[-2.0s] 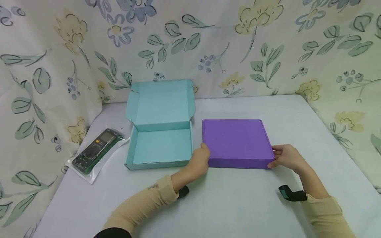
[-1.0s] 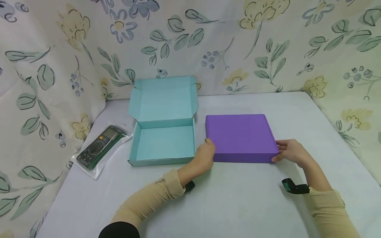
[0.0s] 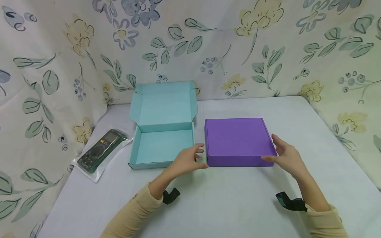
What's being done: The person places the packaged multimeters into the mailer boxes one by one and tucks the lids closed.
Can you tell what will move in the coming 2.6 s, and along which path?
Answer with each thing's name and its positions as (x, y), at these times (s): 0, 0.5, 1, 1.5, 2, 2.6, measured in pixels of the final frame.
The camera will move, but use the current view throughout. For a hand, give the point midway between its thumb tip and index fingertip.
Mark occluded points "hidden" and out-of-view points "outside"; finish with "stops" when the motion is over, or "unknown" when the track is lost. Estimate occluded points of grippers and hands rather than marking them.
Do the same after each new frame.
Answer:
left hand: (206, 156) (196, 149) (184, 149) (172, 151) (156, 154) (132, 155)
right hand: (267, 146) (246, 146) (224, 149) (202, 153) (191, 152) (191, 150)

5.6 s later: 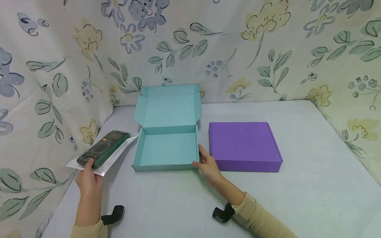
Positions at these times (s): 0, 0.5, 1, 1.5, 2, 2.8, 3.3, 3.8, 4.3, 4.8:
multimeter in plastic bag: hidden (94, 147) (107, 145) (120, 144) (139, 148) (157, 145) (167, 142) (170, 141) stops

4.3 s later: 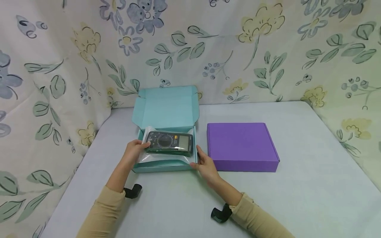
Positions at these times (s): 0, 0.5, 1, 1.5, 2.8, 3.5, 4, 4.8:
teal mailer box: (166, 134) (166, 134) (166, 134) (166, 134) (165, 133) (164, 131) (163, 140) (162, 144)
multimeter in plastic bag: (169, 143) (169, 145) (168, 146) (168, 148) (163, 149) stops
left hand: (146, 145) (150, 144) (151, 146) (148, 144) (129, 116) (127, 122) (126, 128) (117, 129)
right hand: (194, 155) (194, 155) (194, 155) (193, 154) (197, 116) (195, 124) (193, 127) (203, 118)

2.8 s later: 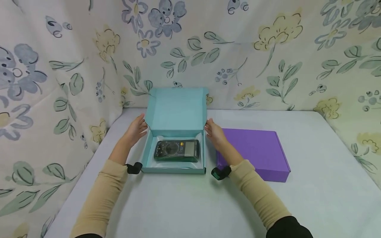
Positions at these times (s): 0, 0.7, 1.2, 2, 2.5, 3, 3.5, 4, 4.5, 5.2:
teal mailer box: (176, 135) (175, 133) (173, 142) (173, 145) (173, 148) (173, 148) stops
left hand: (142, 116) (140, 122) (138, 128) (131, 128) (125, 130) (126, 140) (129, 148) (130, 153) (132, 156) (130, 162)
right hand: (208, 120) (206, 127) (204, 131) (215, 123) (211, 128) (209, 136) (208, 143) (207, 149) (208, 152) (206, 161)

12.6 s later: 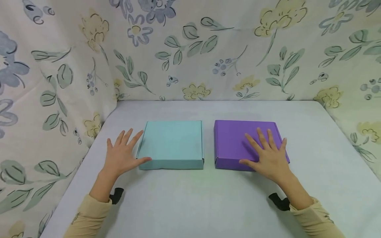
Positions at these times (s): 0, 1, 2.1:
right hand: (244, 148) (278, 148) (279, 155)

